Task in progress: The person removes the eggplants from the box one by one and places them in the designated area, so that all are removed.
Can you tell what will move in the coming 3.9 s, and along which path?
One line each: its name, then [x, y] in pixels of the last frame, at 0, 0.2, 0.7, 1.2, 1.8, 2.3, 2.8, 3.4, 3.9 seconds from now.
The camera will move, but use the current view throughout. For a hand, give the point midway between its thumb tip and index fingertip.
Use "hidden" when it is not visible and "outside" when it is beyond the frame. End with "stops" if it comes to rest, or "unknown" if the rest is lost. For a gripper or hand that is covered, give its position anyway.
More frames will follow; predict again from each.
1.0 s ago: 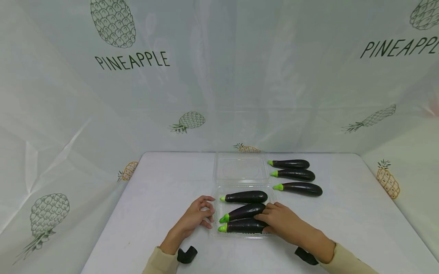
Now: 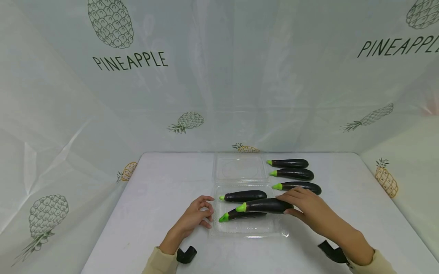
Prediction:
dark purple eggplant with light green stem: [265, 205] [277, 199] [300, 193] [305, 196] [304, 200] stops
right hand: [284, 210] [296, 203] [321, 199] [325, 203] [323, 205] [321, 203] stops

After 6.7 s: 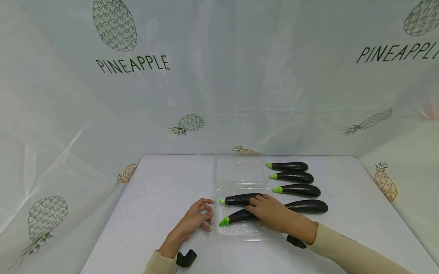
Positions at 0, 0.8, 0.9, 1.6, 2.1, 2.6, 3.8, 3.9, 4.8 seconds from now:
purple eggplant with darker green stem: [244, 215] [247, 215] [250, 212] [280, 199] [307, 201] [317, 212] [305, 216] [304, 215] [299, 208]
right hand: [253, 219] [261, 216] [263, 213] [295, 203] [321, 207] [333, 218] [320, 221] [320, 220] [315, 212]

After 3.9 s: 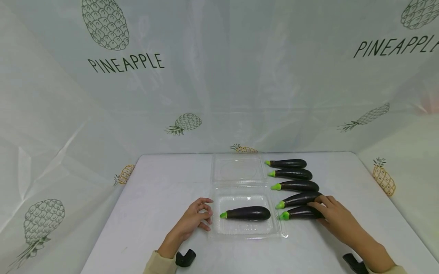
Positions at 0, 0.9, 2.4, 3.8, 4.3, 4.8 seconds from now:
dark purple eggplant with small pale green stem: [247, 213] [247, 213] [246, 207] [248, 203] [269, 196] [300, 197]
right hand: [318, 216] [314, 209] [263, 208] [261, 207] [285, 199] [316, 204]

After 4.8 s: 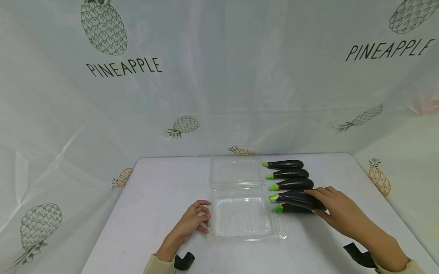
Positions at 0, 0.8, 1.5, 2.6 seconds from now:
dark purple eggplant with small pale green stem: [298, 198] [314, 212] [305, 221] [300, 218]
right hand: [313, 205] [331, 219] [324, 225] [319, 221]

